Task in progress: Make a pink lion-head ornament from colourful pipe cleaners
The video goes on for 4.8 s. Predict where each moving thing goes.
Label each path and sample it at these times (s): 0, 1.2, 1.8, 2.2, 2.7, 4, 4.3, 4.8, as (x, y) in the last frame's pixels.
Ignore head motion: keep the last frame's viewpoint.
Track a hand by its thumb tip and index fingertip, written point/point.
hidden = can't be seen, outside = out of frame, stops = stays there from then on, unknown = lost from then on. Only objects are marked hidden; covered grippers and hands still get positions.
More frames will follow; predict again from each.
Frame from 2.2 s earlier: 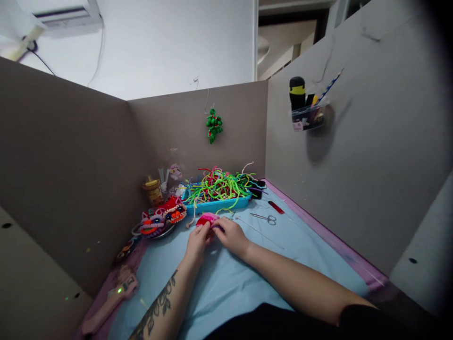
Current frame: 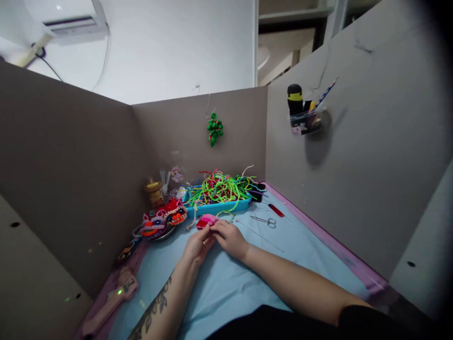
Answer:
right hand: (215, 233)/(208, 231) (219, 226)/(218, 225) (224, 226)/(219, 225) (217, 235)/(209, 223) (217, 227)/(213, 227) (218, 229)/(213, 229) (219, 226)/(213, 224) (218, 227)/(216, 227)

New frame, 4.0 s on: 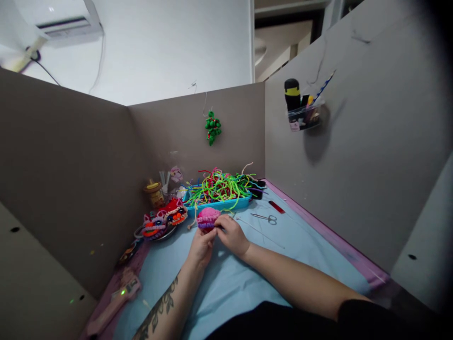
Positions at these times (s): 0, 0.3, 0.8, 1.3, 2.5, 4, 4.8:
left hand: (217, 230)/(212, 222) (209, 223)/(209, 221) (213, 226)/(211, 217) (210, 223)/(207, 220) (217, 230)/(213, 226) (214, 226)/(211, 221) (200, 219)/(200, 218)

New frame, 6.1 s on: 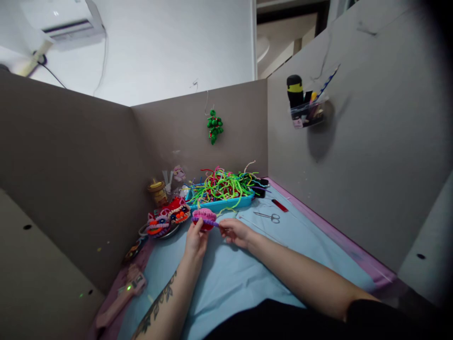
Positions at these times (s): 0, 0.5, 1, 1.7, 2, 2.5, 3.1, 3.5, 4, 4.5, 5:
pink and purple pipe-cleaner lion head: (205, 218) (204, 217) (206, 216) (206, 216) (208, 216) (209, 218) (217, 208) stops
left hand: (203, 217)/(203, 214) (206, 218)/(204, 215) (208, 219)/(205, 215) (210, 219)/(206, 217) (211, 220)/(208, 215) (205, 218)/(203, 217) (212, 207)/(211, 206) (213, 212)/(214, 211) (218, 215)/(215, 210) (227, 219)/(223, 216) (221, 215)/(221, 216)
right hand: (218, 225)/(220, 227) (219, 231)/(217, 229) (219, 234)/(217, 227) (221, 236)/(219, 229) (222, 235)/(220, 228) (223, 227)/(223, 221) (228, 216)/(229, 207) (228, 218)/(233, 206) (225, 221)/(230, 210) (227, 218)/(231, 209) (225, 221)/(226, 211)

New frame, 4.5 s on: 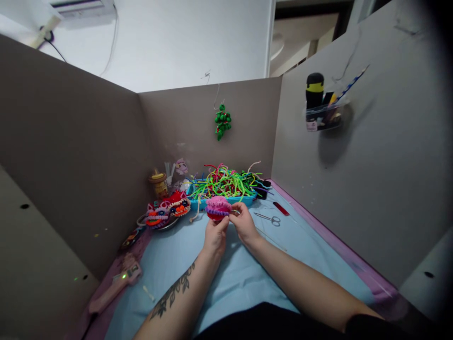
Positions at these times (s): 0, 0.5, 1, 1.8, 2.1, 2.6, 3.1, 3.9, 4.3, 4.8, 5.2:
left hand: (229, 218)/(224, 214) (223, 213)/(222, 213) (224, 215)/(222, 214) (225, 214)/(224, 216) (226, 215)/(225, 214) (226, 215)/(224, 214) (224, 214)/(223, 216) (217, 211)/(218, 214) (220, 212)/(221, 214) (226, 215)/(226, 214) (224, 214)/(223, 215)
right hand: (228, 216)/(233, 208) (226, 219)/(227, 209) (226, 216)/(226, 221) (228, 218)/(226, 221) (227, 218)/(227, 222) (227, 217)/(225, 219) (226, 217)/(228, 219) (227, 215)/(225, 211) (227, 214)/(227, 219) (229, 210)/(230, 211) (225, 217)/(226, 214)

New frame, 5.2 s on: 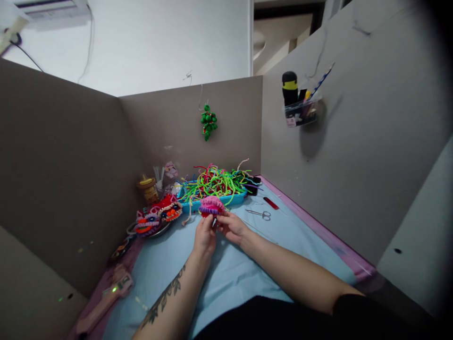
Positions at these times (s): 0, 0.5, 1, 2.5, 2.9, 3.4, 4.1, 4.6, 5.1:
pink and purple pipe-cleaner lion head: (211, 207) (210, 205) (211, 205) (212, 206) (209, 206) (213, 206) (218, 211) stops
left hand: (214, 215)/(214, 215) (215, 215)/(215, 216) (216, 215)/(216, 214) (217, 215)/(216, 215) (214, 214)/(213, 213) (219, 216)/(219, 214) (215, 225)/(218, 223) stops

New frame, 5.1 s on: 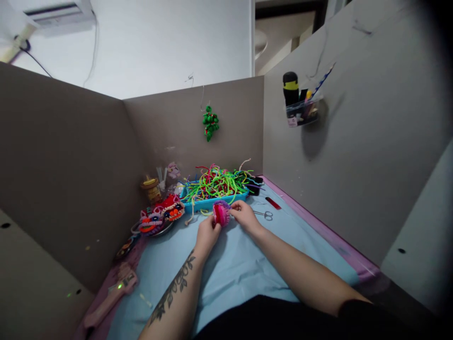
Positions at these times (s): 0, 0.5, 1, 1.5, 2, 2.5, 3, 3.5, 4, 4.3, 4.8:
pink and purple pipe-cleaner lion head: (222, 212) (215, 208) (215, 206) (212, 207) (210, 210) (206, 207) (210, 206) (211, 206) (215, 208) stops
left hand: (218, 225)/(220, 226) (216, 219)/(215, 220) (219, 215)/(218, 214) (216, 213)/(217, 213) (218, 215)/(217, 212) (208, 210)/(210, 211) (211, 212)/(214, 210) (213, 213)/(215, 211) (216, 214)/(218, 212) stops
right hand: (229, 211)/(231, 208) (223, 218)/(223, 216) (224, 220)/(220, 219) (226, 217)/(222, 216) (224, 217)/(221, 217) (220, 217)/(220, 219) (221, 213)/(223, 219) (219, 215)/(221, 215) (221, 217)/(223, 212) (224, 216)/(225, 209) (224, 218)/(227, 207)

